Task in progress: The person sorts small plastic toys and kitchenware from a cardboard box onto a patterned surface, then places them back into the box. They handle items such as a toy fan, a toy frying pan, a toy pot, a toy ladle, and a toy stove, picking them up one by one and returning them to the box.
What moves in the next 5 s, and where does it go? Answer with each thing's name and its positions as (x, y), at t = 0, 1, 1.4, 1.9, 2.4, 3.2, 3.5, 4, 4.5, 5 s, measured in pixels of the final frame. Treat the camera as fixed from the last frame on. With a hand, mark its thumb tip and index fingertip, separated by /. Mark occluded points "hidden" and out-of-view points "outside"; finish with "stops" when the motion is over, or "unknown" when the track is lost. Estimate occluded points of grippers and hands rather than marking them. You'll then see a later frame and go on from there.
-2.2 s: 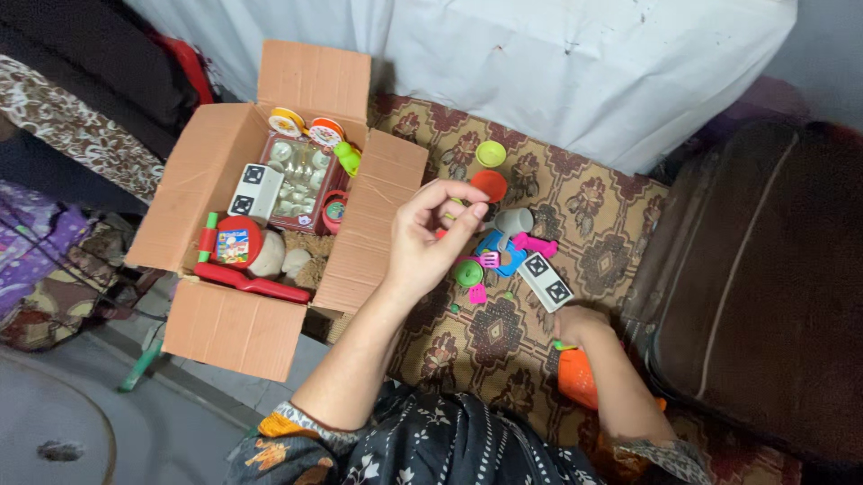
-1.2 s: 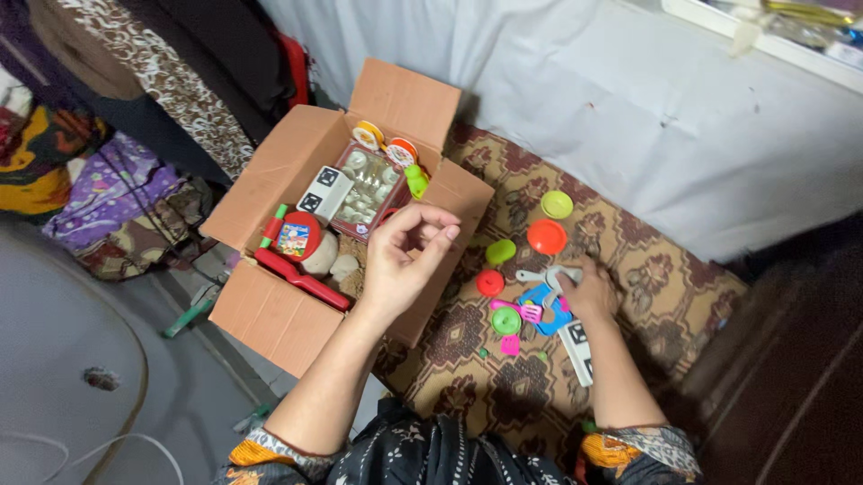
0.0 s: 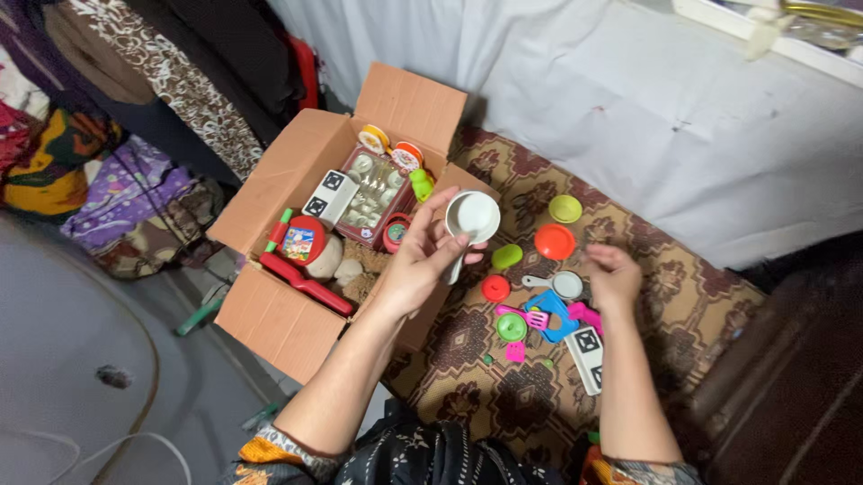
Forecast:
white toy saucepan: (472, 218) (463, 222) (607, 365) (619, 388) (668, 398) outside outside hidden outside (413, 341)
green toy lid with sticker: hidden (547, 225) (628, 292) (604, 328) (634, 336) (654, 368) (673, 392) (705, 442) (602, 363) (454, 282)
left hand: (463, 240)/(455, 191) (465, 245)/(455, 195) (556, 318)/(561, 244) (565, 336)/(567, 262) (573, 321)/(580, 266) (581, 334)/(587, 276) (590, 359)/(603, 288) (615, 413)/(633, 327) (551, 332)/(559, 252) (431, 279)/(455, 231)
right hand: (583, 260)/(588, 249) (561, 232)/(558, 224) (645, 280)/(633, 252) (612, 302)/(605, 273) (623, 323)/(617, 304) (643, 334)/(647, 319) (656, 355)/(664, 337) (679, 384)/(693, 373) (614, 326)/(633, 278) (516, 289)/(514, 247)

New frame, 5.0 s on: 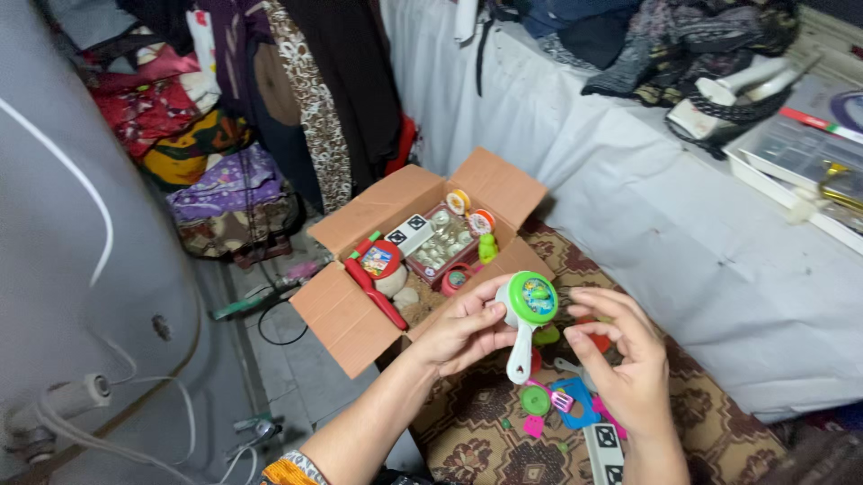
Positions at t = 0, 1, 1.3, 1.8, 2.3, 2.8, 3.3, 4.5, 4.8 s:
white toy saucepan: (520, 307) (444, 287) (441, 286) (460, 237) (437, 260) (432, 255) (437, 262) stops
green toy lid with sticker: (535, 298) (464, 279) (462, 277) (481, 233) (442, 254) stops
white two-burner toy stove: (607, 454) hidden hidden hidden hidden hidden hidden (568, 416) (528, 399)
left hand: (503, 304)/(527, 277) (432, 263)/(462, 270) (430, 262)/(466, 275) (386, 242)/(413, 244) (344, 240)/(362, 241) (344, 248)/(361, 250) (423, 289)/(440, 294) (553, 467)/(534, 389) (527, 464)/(521, 377)
right hand: (570, 330)/(577, 296) (476, 282)/(471, 262) (474, 288)/(470, 258) (475, 260)/(473, 214) (445, 268)/(430, 243) (443, 263)/(433, 235) (513, 293)/(512, 267) (568, 416)/(562, 359) (549, 379)/(545, 343)

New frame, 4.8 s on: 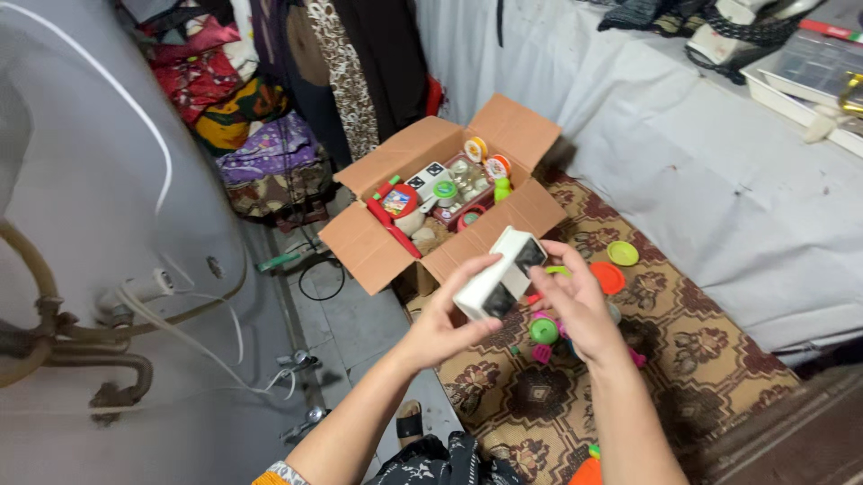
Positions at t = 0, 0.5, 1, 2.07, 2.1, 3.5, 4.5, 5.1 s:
white two-burner toy stove: (500, 275) (470, 288) (458, 291) (430, 313) (429, 314) (417, 300) (450, 236) (474, 244)
left hand: (499, 330)/(497, 260) (421, 282)/(452, 263) (421, 317)/(424, 266) (423, 344)/(425, 287) (422, 344)/(425, 286) (419, 310)/(401, 251) (442, 261)/(430, 168) (485, 277)/(451, 188)
right hand: (530, 272)/(531, 246) (485, 315)/(485, 252) (481, 316)/(481, 249) (441, 328)/(445, 304) (441, 328)/(445, 304) (444, 301)/(447, 284) (485, 252)/(490, 229) (503, 266)/(511, 244)

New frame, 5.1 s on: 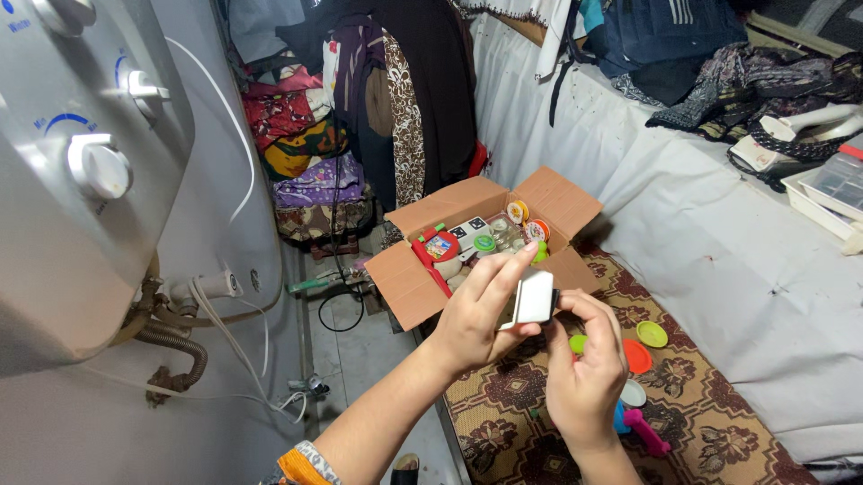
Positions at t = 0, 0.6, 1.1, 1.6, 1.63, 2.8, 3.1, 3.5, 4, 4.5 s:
white two-burner toy stove: (534, 299) (513, 305) (510, 310) (500, 312) (496, 311) (531, 304) (528, 290) (527, 302) (523, 276) (484, 201)
left hand: (544, 328)/(527, 246) (498, 312)/(513, 245) (495, 324)/(512, 255) (486, 314)/(499, 260) (482, 312)/(495, 258) (493, 318)/(494, 273) (495, 309)/(488, 254) (483, 315)/(472, 322) (487, 308)/(474, 281) (454, 227)/(451, 207)
right hand: (555, 325)/(565, 306) (536, 323)/(547, 306) (531, 328)/(542, 312) (518, 328)/(532, 302) (512, 332)/(530, 299) (538, 329)/(567, 278) (545, 315)/(573, 262) (564, 317)/(576, 323) (561, 304)/(589, 271) (572, 246)/(594, 216)

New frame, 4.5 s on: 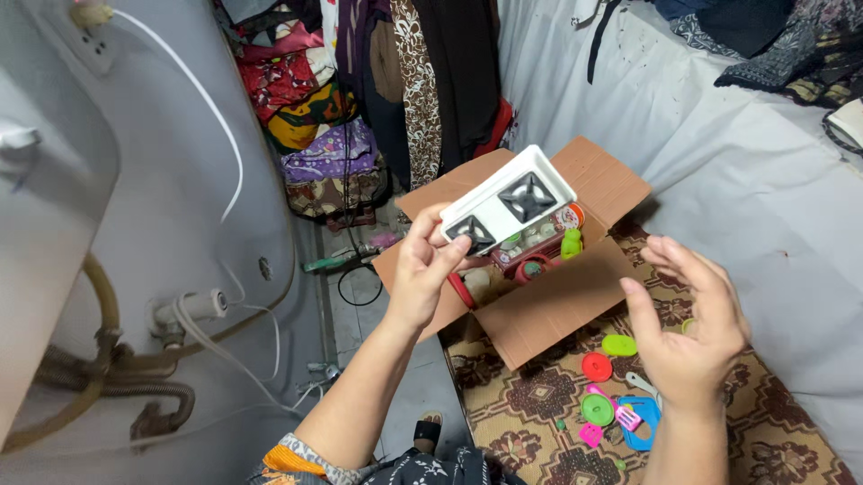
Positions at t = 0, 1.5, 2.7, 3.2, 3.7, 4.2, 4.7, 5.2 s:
white two-burner toy stove: (504, 206) (568, 164) (546, 208) (548, 203) (533, 232) (536, 226) (532, 221) (534, 218)
left hand: (466, 242)/(462, 212) (438, 222)/(448, 208) (498, 210)/(511, 198) (525, 208)/(515, 178) (493, 212)/(494, 199) (492, 216)/(493, 206) stops
right hand: (621, 274)/(658, 241) (557, 183)/(582, 158) (538, 215)/(565, 200) (544, 206)/(565, 201) (533, 232)/(546, 231) (532, 234)/(556, 223) (526, 236)/(547, 216) (529, 231)/(549, 213)

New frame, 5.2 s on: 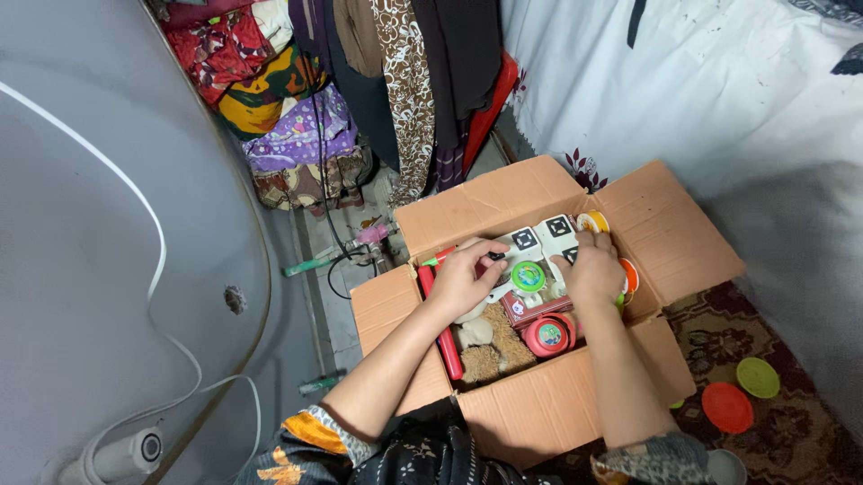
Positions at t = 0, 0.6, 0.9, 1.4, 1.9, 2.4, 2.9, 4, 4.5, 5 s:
blue plastic toy panel with round hole: hidden (671, 472) (671, 472) (671, 472) (672, 481) outside outside outside outside outside
left hand: (503, 266)/(505, 250) (610, 369)/(621, 340) (710, 478)/(734, 460) outside outside outside outside outside outside outside
right hand: (553, 259)/(581, 236) (655, 360)/(662, 345) outside/(812, 482) outside outside outside outside outside outside outside

